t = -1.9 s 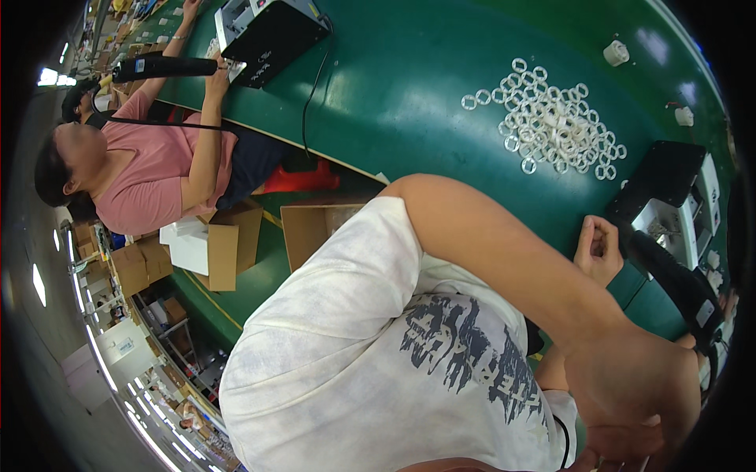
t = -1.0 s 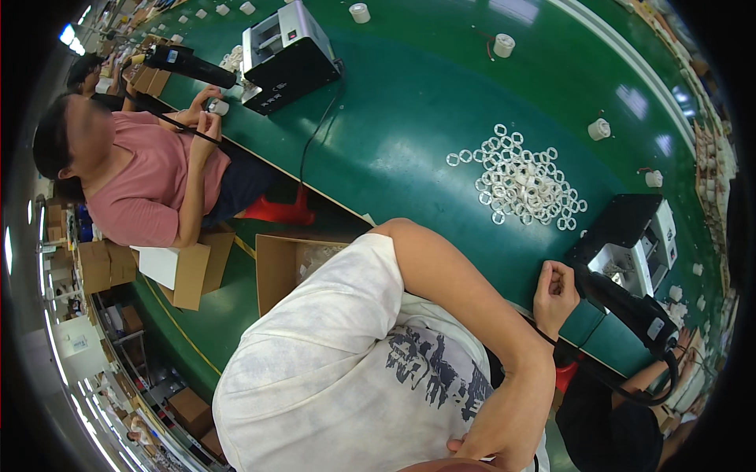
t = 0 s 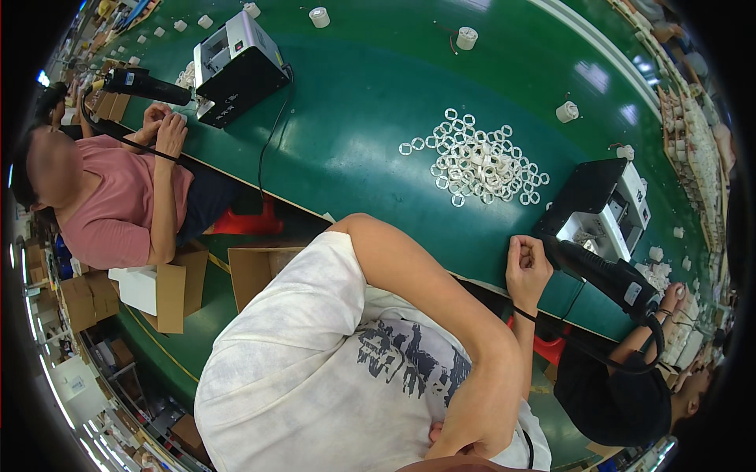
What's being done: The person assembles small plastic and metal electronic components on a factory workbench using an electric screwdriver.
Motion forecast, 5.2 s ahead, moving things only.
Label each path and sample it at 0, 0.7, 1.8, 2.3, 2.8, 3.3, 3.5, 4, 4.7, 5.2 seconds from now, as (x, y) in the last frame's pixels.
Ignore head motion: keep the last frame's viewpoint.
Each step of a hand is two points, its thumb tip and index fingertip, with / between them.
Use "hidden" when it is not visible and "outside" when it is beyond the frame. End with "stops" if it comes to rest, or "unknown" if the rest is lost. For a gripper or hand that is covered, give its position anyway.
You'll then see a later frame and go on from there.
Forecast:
white cylindrical component with wires: (319, 18) (319, 18) (319, 18) (356, 22) (389, 39) (511, 270) (531, 270) (538, 267) (529, 267) (528, 264)
left hand: outside/(461, 463) (457, 461)/(466, 445) (433, 458)/(450, 436) (373, 28)/(354, 7) (399, 42)/(383, 20) (481, 248)/(487, 226) (496, 251)/(504, 221) (498, 238)/(506, 216) (491, 248)/(508, 207) (495, 247)/(500, 226)
right hand: (515, 238)/(517, 241) (515, 236)/(517, 239) (513, 234)/(516, 237) (512, 235)/(516, 237) (464, 220)/(470, 210) (509, 248)/(514, 243) (514, 245)/(518, 239) (502, 251)/(516, 242) (497, 243)/(505, 228) (507, 252)/(514, 234)

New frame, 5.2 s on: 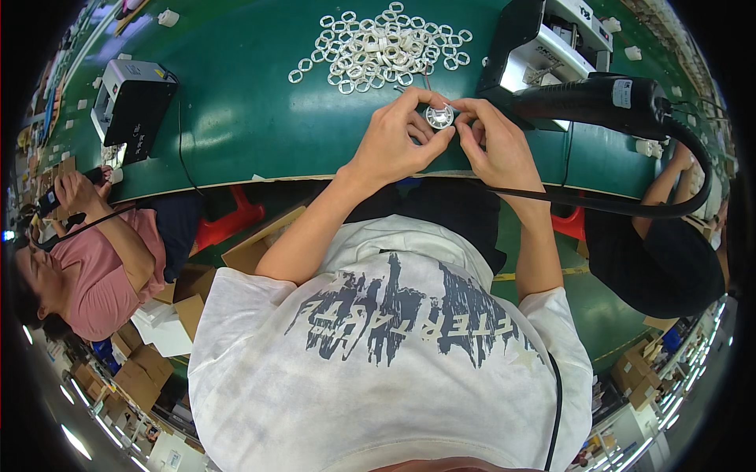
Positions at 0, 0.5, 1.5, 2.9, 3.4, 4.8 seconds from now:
white cylindrical component with wires: (439, 116) (440, 113) (473, 114) stops
black electric screwdriver: (594, 103) (594, 103) (659, 133) (565, 89) (647, 133) (646, 151)
small white plastic ring: (439, 114) (439, 113) (462, 112) (459, 110) (464, 112) (466, 112)
left hand: (444, 131)/(439, 106) (442, 122)/(439, 110) (464, 121)/(463, 110) (469, 123)/(467, 107) (469, 125)/(467, 108) (473, 130)/(468, 108)
right hand: (459, 130)/(458, 108) (504, 129)/(516, 117) (624, 84)/(642, 80) (499, 74)/(525, 60) (610, 82)/(625, 79) (603, 96)/(631, 99)

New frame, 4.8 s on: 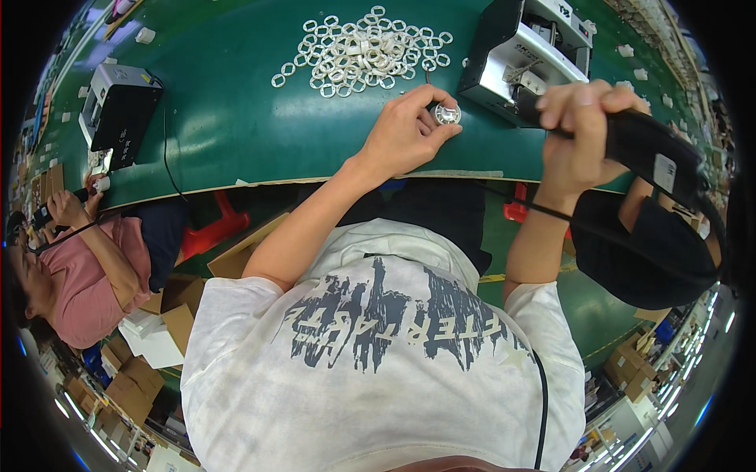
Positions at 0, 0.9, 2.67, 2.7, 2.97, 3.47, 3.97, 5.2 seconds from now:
white cylindrical component with wires: (446, 114) (441, 114) (362, 26) (340, 11) outside outside hidden hidden
white cylindrical component with wires: (145, 35) (145, 35) (145, 35) (145, 35) (145, 35) (169, 11) (168, 1) (425, 124)
black electric screwdriver: (626, 139) (556, 105) (555, 81) stops
small white plastic ring: (446, 113) (442, 114) hidden hidden outside hidden hidden hidden
small white plastic ring: hidden hidden hidden hidden hidden hidden (394, 107) (452, 124)
left hand: (453, 131)/(448, 109) (457, 132)/(448, 109) (386, 50)/(365, 26) (367, 26)/(345, 7) outside (198, 4)/(167, 11) (231, 4)/(209, 3) (436, 135)/(428, 101)
right hand: (580, 89)/(609, 89) (487, 76)/(515, 62) (438, 117)/(446, 114) (431, 114)/(439, 111) (416, 116)/(420, 113) (397, 114)/(398, 102) (400, 118)/(402, 110) (450, 137)/(456, 119)

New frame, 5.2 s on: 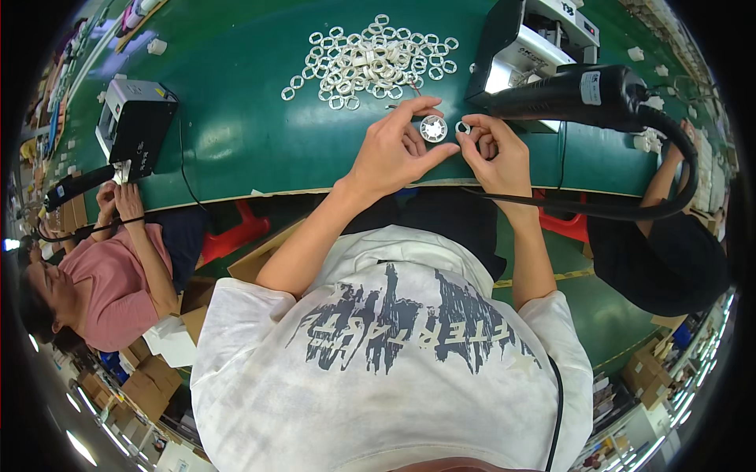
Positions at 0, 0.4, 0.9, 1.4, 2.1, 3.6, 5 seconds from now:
white cylindrical component with wires: (433, 129) (428, 124) (432, 123) (434, 121) (451, 119) (448, 118) (444, 120)
black electric screwdriver: (569, 96) (569, 96) (569, 96) (569, 96) (633, 115) (549, 103) (535, 96)
small white plastic ring: (463, 127) (436, 114) (436, 122) (436, 119) (450, 116) stops
left hand: (446, 139)/(437, 104) (440, 137)/(433, 90) (439, 139)/(433, 111) (441, 132)/(432, 118) (454, 128)/(448, 115) (458, 131)/(450, 116) (460, 128)/(452, 111)
right hand: (461, 140)/(467, 122) (437, 127)/(439, 104) (455, 132)/(452, 113) (545, 129)/(593, 130) (592, 69)/(612, 64) (507, 73)/(536, 63) (487, 75)/(505, 55)

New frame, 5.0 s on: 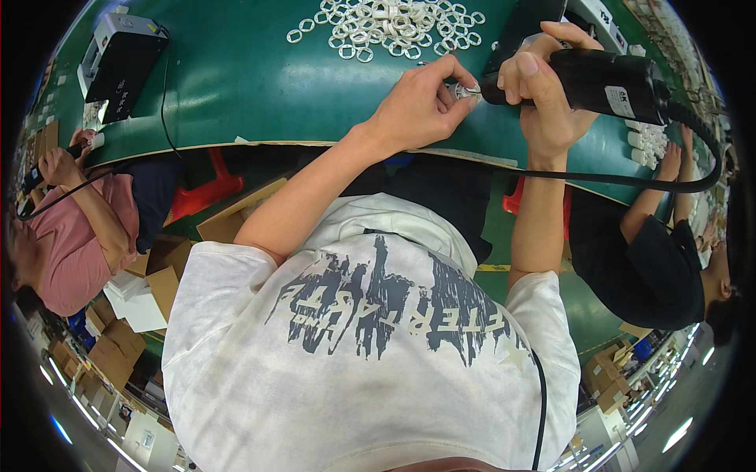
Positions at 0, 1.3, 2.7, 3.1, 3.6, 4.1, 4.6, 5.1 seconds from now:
white cylindrical component with wires: (462, 91) (467, 96) (466, 94) (466, 96) (463, 96) (462, 99) outside outside
black electric screwdriver: (585, 81) (600, 110) (621, 131) (589, 103) (577, 87) (612, 91) stops
small white plastic ring: (462, 90) (467, 95) (466, 93) (466, 94) (463, 95) (463, 96) outside outside
left hand: (471, 104)/(465, 86) (473, 114)/(467, 87) (473, 115)/(466, 85) (477, 117)/(469, 83) (475, 120)/(467, 88) (478, 122)/(460, 82) outside outside
right hand: (524, 54)/(547, 39) (544, 68)/(574, 55) (578, 91)/(607, 77) (540, 67)/(568, 52) (519, 61)/(542, 43) (535, 127)/(567, 131) (419, 78)/(429, 66) (425, 81)/(434, 68)

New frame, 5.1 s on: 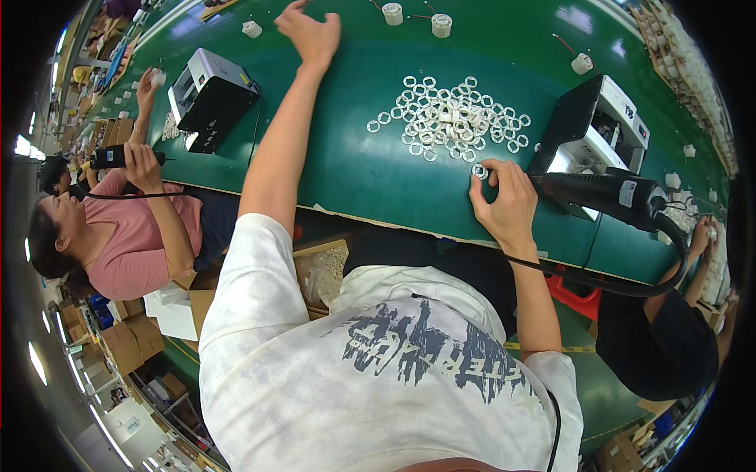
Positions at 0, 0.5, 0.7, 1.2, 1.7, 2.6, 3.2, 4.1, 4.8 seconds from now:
white cylindrical component with wires: (325, 41) (357, 38) (451, 149) (490, 199) (490, 203) (485, 196) (489, 195) (500, 195) (491, 196)
small white plastic ring: (480, 171) (476, 169) (487, 179) (506, 194) (506, 194) (495, 191) (489, 190) (477, 189) (486, 190)
left hand: (327, 15)/(299, 3) (369, 24)/(350, 9) (454, 145)/(447, 111) (492, 204)/(497, 177) (491, 190)/(491, 166) (489, 208)/(497, 167) (491, 209)/(487, 176) (479, 197)/(480, 182) (485, 197)/(487, 181)
right hand: (477, 178)/(485, 167) (477, 177)/(482, 165) (485, 189)/(493, 176) (509, 199)/(517, 192) (500, 202)/(516, 186) (493, 200)/(494, 179) (498, 208)/(502, 186) (478, 208)/(493, 186) (485, 207)/(498, 183)

